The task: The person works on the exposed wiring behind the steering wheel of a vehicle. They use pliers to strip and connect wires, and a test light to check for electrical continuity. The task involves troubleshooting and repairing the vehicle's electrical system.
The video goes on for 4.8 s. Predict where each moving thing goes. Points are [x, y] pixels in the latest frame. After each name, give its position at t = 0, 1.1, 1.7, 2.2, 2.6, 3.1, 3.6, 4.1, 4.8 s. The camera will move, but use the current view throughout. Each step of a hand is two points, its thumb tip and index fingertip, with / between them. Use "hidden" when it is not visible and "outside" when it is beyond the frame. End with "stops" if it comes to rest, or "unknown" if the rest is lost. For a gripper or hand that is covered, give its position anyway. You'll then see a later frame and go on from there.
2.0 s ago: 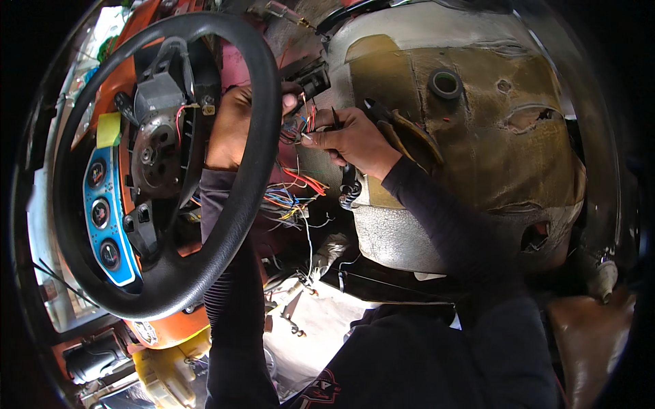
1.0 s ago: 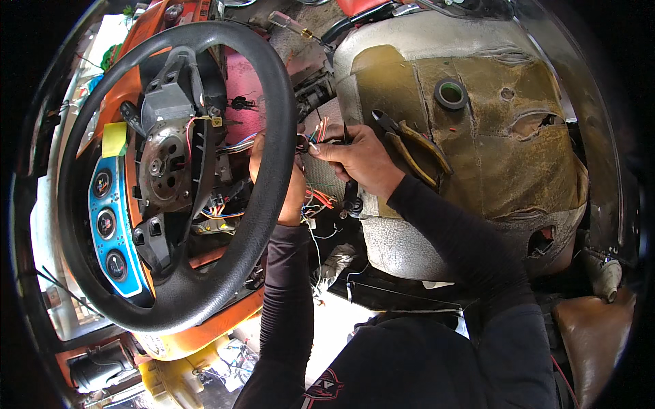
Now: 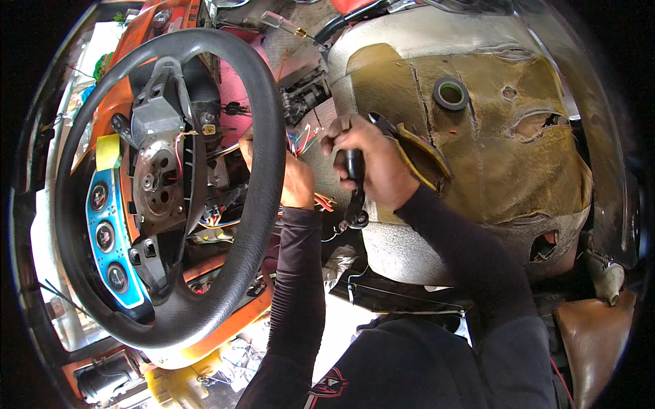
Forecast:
black test light with coiled cord: [355, 176] [349, 199] [351, 208] [352, 208] [354, 207] [354, 205] [361, 201] [362, 198] [376, 201]
bundle of multicolored wires: [298, 144] [292, 148] [293, 147] [292, 152] [296, 156] [298, 158] [301, 162] [299, 165] [321, 168]
left hand: [271, 129]/[272, 130] [261, 133]/[262, 138] [263, 132]/[267, 138] [260, 133]/[266, 135] [264, 136]/[268, 135] [265, 138]/[269, 137] [269, 141]/[275, 140] [268, 144]/[273, 144] [282, 146]/[285, 140]
right hand: [339, 135]/[334, 134] [318, 156]/[319, 158] [318, 175]/[320, 177] [340, 176]/[333, 167] [337, 174]/[329, 164] [337, 174]/[331, 164] [334, 174]/[325, 160] [337, 172]/[329, 161] [351, 174]/[345, 161]

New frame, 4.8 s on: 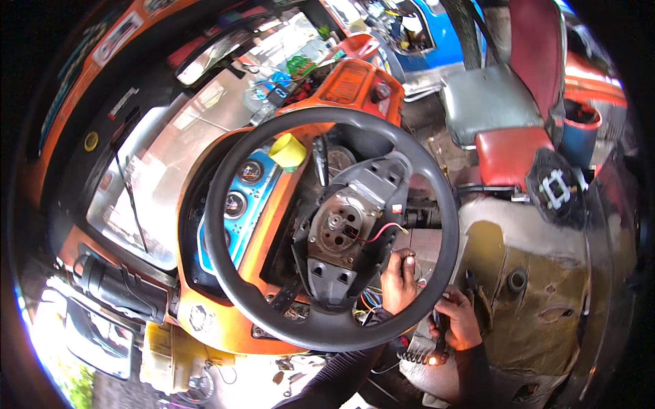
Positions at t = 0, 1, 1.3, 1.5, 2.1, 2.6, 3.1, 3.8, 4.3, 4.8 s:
black test light with coiled cord: [441, 324] hidden hidden hidden [443, 332] [435, 337] [437, 336] [438, 335] [442, 334] [452, 328]
bundle of multicolored wires: [420, 286] [407, 324] [406, 318] [405, 315] [394, 276] [405, 300] [404, 300] [405, 302] [400, 301] [399, 300]
black stalk switch lever: [319, 155] [315, 159] [307, 161] [307, 151] stops
left hand: [406, 257]/[408, 253] [390, 297]/[390, 290] [390, 295]/[390, 288] [385, 292]/[388, 291] [391, 273]/[388, 266] stops
right hand: [437, 300]/[436, 290] [324, 172]/[318, 171] [313, 170]/[308, 173] [315, 168]/[311, 171] [436, 305]/[431, 297] [420, 315]/[416, 307] [425, 315]/[420, 305] [425, 317]/[421, 304] [429, 314]/[426, 302] [435, 308]/[430, 294]

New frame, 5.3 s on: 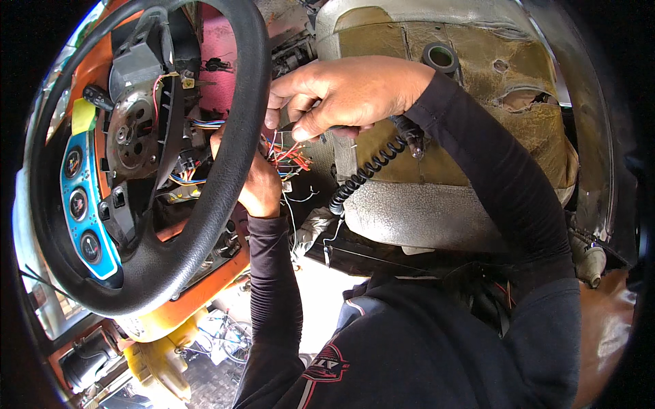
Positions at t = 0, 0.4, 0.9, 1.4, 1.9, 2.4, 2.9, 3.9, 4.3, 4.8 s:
black test light with coiled cord: [353, 123] [352, 126] [351, 122] [356, 121] [349, 187] [355, 186] [315, 225] [309, 217] [299, 216] [296, 209]
left hand: [243, 129]/[242, 124] [247, 130]/[241, 123] [247, 130]/[245, 126] [247, 131]/[246, 127] [249, 130]/[246, 126] [251, 130]/[245, 125] [249, 115]/[246, 111] [253, 117]/[254, 112] stops
right hand: [302, 138]/[283, 128] [302, 141]/[288, 134] [302, 138]/[288, 131] [310, 118]/[291, 108] [312, 167]/[302, 157] [321, 165]/[312, 154] [297, 208]/[303, 195] [291, 195]/[293, 184] [282, 214]/[282, 193] [283, 205]/[283, 181]

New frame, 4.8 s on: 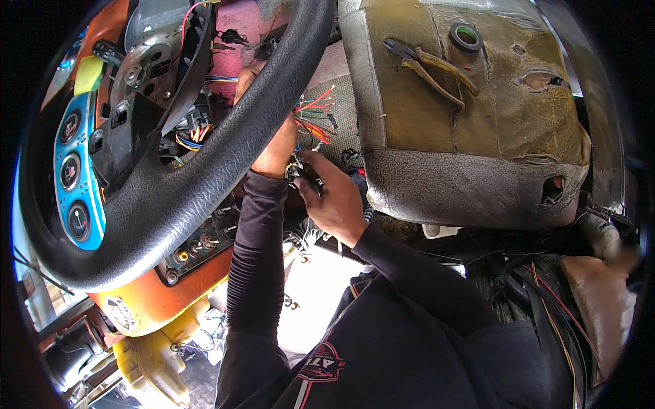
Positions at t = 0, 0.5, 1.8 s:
black test light with coiled cord: [315, 184] [325, 175] [382, 111]
bundle of multicolored wires: [305, 113] [307, 118] [303, 129]
left hand: [277, 75]/[278, 76] [285, 85]/[272, 77] [278, 101]/[271, 92]
right hand: [300, 180]/[302, 153] [309, 178]/[310, 156] [328, 113]/[318, 100]

